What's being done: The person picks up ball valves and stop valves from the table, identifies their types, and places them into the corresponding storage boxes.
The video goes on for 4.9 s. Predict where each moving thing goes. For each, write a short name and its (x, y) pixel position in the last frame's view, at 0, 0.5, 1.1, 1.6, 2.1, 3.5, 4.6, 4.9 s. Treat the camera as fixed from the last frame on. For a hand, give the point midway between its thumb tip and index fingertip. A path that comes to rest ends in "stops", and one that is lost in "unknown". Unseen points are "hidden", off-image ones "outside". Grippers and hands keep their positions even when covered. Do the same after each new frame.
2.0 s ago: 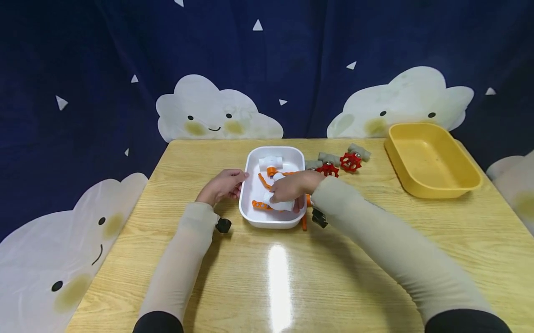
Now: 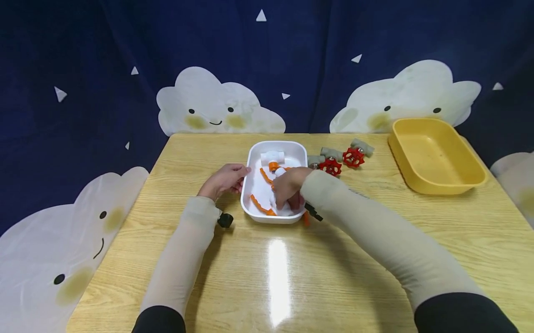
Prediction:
right hand: (286, 208) (284, 206) (279, 199) (287, 183) (319, 179) (344, 183) (328, 190) (327, 192)

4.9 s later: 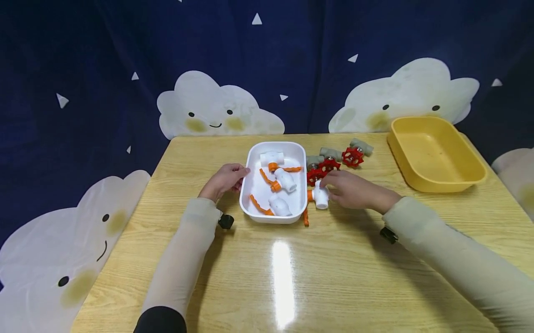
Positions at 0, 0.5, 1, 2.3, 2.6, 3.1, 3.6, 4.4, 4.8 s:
white ball valve with orange lever: (318, 196) (318, 197) (321, 198) (328, 201) (329, 202) (334, 200) (340, 198) stops
right hand: (326, 192) (321, 194) (324, 202) (331, 208) (333, 209) (336, 205) (340, 204) (337, 205) (336, 201)

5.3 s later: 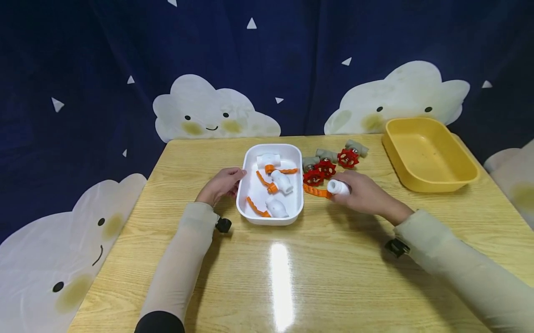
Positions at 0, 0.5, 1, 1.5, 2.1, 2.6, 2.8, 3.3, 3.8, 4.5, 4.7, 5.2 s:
white ball valve with orange lever: (335, 189) (334, 184) (336, 176) (330, 172) (300, 164) (285, 169) (283, 172) (279, 178) (278, 183) stops
right hand: (333, 194) (333, 188) (335, 176) (328, 170) (299, 163) (282, 167) (280, 169) (275, 177) (273, 183) stops

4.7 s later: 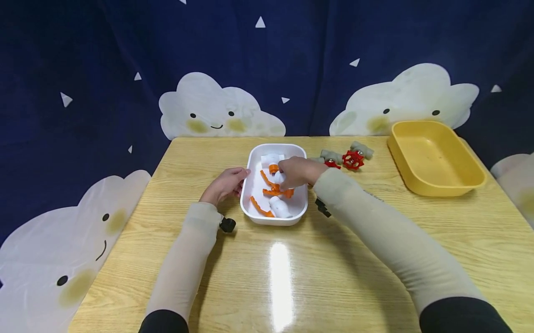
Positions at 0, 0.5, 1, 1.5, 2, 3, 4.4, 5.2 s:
right hand: (283, 182) (280, 184) (275, 183) (279, 187) (284, 191) (277, 183) (346, 178) (351, 190)

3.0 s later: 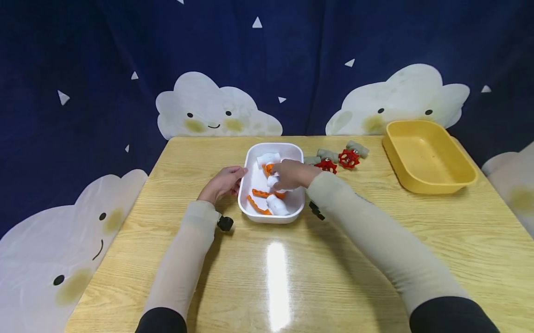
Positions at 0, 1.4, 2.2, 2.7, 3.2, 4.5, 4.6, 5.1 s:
white plastic storage box: (272, 182) (272, 182) (272, 182) (272, 182) (266, 180) (250, 176) (249, 175) (235, 172)
left hand: (250, 174) (248, 175) (248, 174) (248, 175) (242, 172) (226, 169) (225, 168) (213, 167)
right hand: (274, 181) (342, 175) (347, 187) stops

